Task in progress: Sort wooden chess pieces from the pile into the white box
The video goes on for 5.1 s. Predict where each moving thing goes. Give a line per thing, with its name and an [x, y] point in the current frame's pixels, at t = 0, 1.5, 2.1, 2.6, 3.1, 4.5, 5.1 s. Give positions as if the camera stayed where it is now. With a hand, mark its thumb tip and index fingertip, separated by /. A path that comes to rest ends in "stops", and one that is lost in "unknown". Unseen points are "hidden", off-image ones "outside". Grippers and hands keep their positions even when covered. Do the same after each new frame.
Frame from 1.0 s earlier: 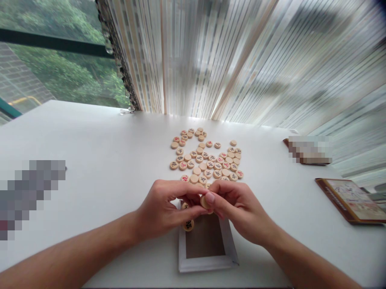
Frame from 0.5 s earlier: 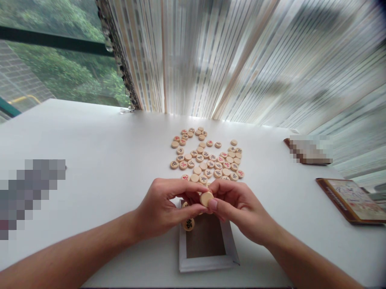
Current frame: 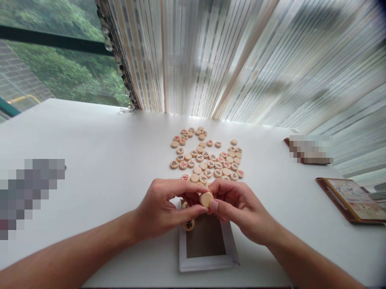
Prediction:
round wooden chess piece with red horse character: [206, 200] [206, 196] [211, 208] [205, 232] [200, 229] [199, 223] [199, 223]
left hand: [206, 210]/[210, 195] [201, 197]/[205, 198] [194, 194]/[205, 194] [188, 185]/[199, 184] [189, 185]/[199, 185] [176, 165]/[184, 165] [175, 163]/[181, 163]
right hand: [205, 204]/[209, 207] [201, 208]/[200, 194] [212, 217]/[213, 211] [210, 237]/[208, 240] [201, 231]/[208, 239] [225, 165]/[228, 176] [228, 161]/[227, 168]

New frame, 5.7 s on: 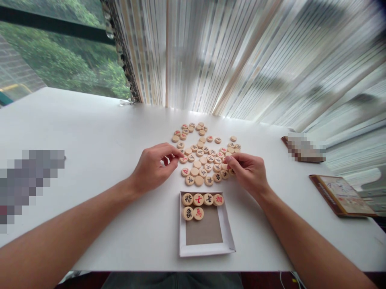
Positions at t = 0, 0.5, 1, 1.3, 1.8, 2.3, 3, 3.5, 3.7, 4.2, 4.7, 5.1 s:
left hand: [178, 158]/[183, 159] [178, 159]/[185, 160] [179, 160]/[186, 161] [181, 162]/[186, 162] [184, 167]/[187, 165] [188, 171]/[187, 170] [187, 172]/[187, 172] [188, 173]/[188, 172] [188, 173]/[188, 172] [188, 173]/[189, 171] stops
right hand: [226, 156]/[225, 166] [225, 158]/[224, 169] [224, 159]/[224, 170] [224, 159]/[224, 170] [222, 160]/[223, 172] [221, 161]/[222, 172] stops

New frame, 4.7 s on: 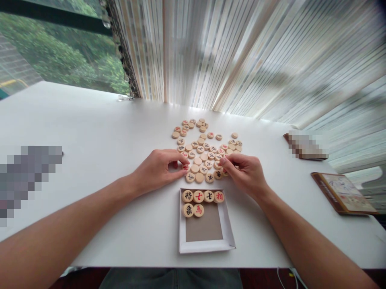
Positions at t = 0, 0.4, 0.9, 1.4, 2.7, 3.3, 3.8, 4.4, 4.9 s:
left hand: [188, 170]/[189, 168] [189, 170]/[189, 166] [189, 171]/[190, 166] [187, 170]/[191, 163] [187, 170]/[191, 162] [187, 168]/[191, 163] [191, 176]/[190, 173] [185, 158]/[184, 162] [172, 136]/[172, 134]
right hand: [221, 160]/[223, 172] [220, 160]/[222, 171] [220, 160]/[221, 171] [219, 161]/[221, 173] [217, 162]/[221, 175] [216, 163]/[221, 175] [214, 170]/[213, 172] [237, 146]/[234, 149] [231, 148]/[228, 153]

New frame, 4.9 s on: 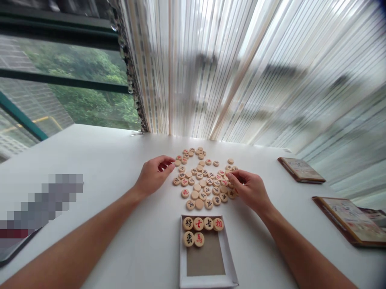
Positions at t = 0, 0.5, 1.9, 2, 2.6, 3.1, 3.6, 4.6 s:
round wooden chess piece with red horse character: [184, 161] [184, 161] [211, 196] [211, 197] [211, 198] stops
left hand: [176, 165]/[175, 163] [182, 158]/[180, 157] [214, 201]/[211, 191] [213, 202]/[211, 193] [211, 203]/[210, 195] [212, 203]/[212, 196] [214, 208]/[214, 192] [211, 210]/[217, 199]
right hand: [227, 174]/[226, 179] [226, 175]/[224, 180] [209, 200]/[207, 198] [209, 200]/[207, 199] [209, 204]/[209, 200] [209, 203]/[208, 196] [209, 206]/[206, 193] [208, 206]/[210, 207]

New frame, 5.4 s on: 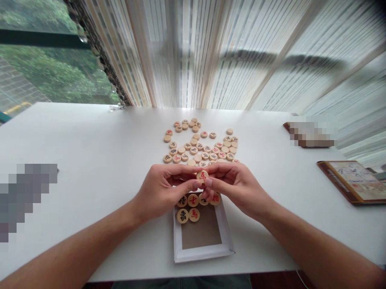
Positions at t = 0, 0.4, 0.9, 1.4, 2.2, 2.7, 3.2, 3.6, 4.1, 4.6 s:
left hand: [204, 185]/[206, 172] [205, 182]/[205, 173] [203, 181]/[204, 172] [202, 180]/[201, 168] [204, 188]/[208, 171] [208, 192]/[212, 176] [205, 190]/[210, 177] [205, 189]/[211, 178] [203, 184]/[208, 170] [201, 181]/[202, 173]
right hand: [201, 182]/[194, 177] [199, 190]/[195, 178] [198, 189]/[198, 180] [199, 187]/[197, 167] [201, 178]/[199, 183] [199, 191]/[202, 186] [200, 189]/[204, 186] [200, 195]/[204, 185] [201, 187]/[201, 180] [201, 185]/[200, 174]

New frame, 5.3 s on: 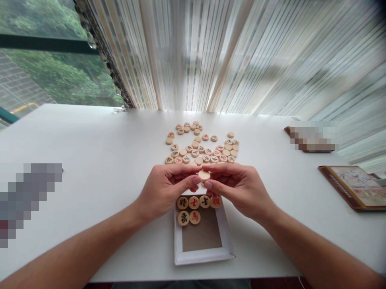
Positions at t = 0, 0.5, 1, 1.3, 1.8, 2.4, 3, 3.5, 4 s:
round wooden chess piece with red horse character: [204, 175] [205, 176] [202, 178] [205, 179] [200, 209] [196, 218] stops
left hand: [205, 181]/[205, 171] [205, 183]/[206, 176] [206, 184]/[205, 175] [203, 183]/[204, 176] [194, 170]/[196, 170] [194, 171]/[197, 171] [194, 172]/[197, 171] [194, 171]/[197, 170] [183, 160]/[187, 160]
right hand: [203, 187]/[201, 170] [206, 176]/[201, 184] [203, 186]/[203, 173] [205, 185]/[204, 181] [202, 214]/[203, 211] [199, 222]/[199, 222] [197, 221]/[197, 224] [197, 221]/[198, 223] [216, 170]/[217, 177]

